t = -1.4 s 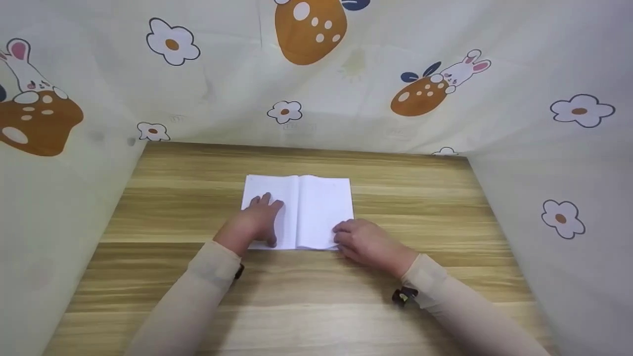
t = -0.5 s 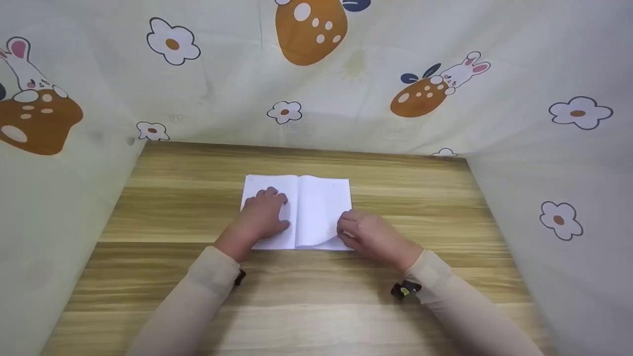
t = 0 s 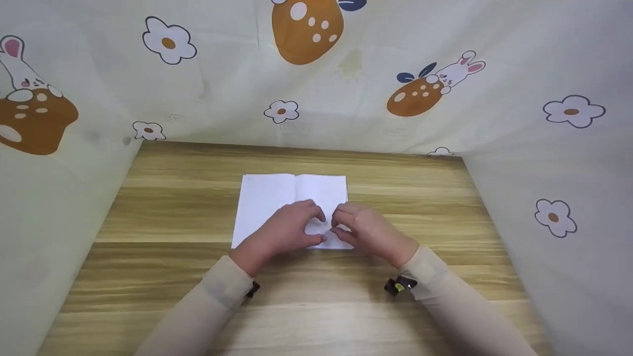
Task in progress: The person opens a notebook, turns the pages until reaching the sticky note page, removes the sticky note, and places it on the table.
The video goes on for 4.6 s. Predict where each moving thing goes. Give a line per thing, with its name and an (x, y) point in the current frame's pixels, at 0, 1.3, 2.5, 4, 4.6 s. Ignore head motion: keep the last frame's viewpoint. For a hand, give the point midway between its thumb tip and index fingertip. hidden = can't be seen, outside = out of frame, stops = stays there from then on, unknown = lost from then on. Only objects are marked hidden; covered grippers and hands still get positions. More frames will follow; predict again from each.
left hand: (320, 233) (318, 230) (297, 218) (244, 233) (235, 237)
right hand: (329, 232) (340, 207) (324, 230) unknown

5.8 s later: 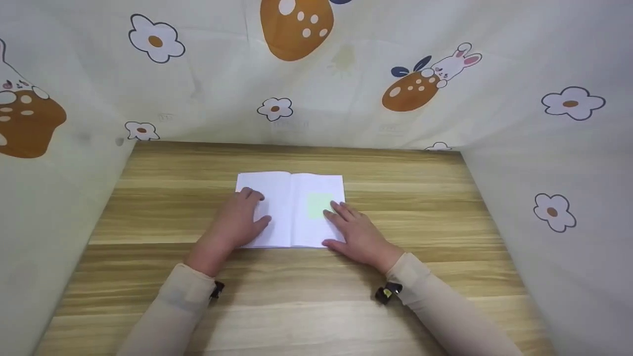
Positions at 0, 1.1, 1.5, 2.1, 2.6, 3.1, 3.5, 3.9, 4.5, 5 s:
light green sticky note: (318, 206) (318, 206) (318, 206) (318, 206) (314, 205) (314, 203) (316, 201) (318, 200) (328, 192) (362, 176)
left hand: (260, 212) (276, 219) stops
right hand: (320, 229) (320, 229) (320, 223) (308, 211) (306, 211) (308, 209) (308, 203) (311, 202) (324, 188) (360, 176)

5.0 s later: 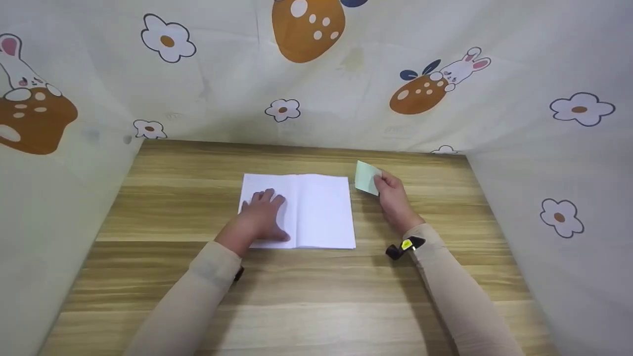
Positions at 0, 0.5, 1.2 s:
light green sticky note: (368, 178) (388, 175) (380, 195)
right hand: (366, 178) (387, 179) (378, 196)

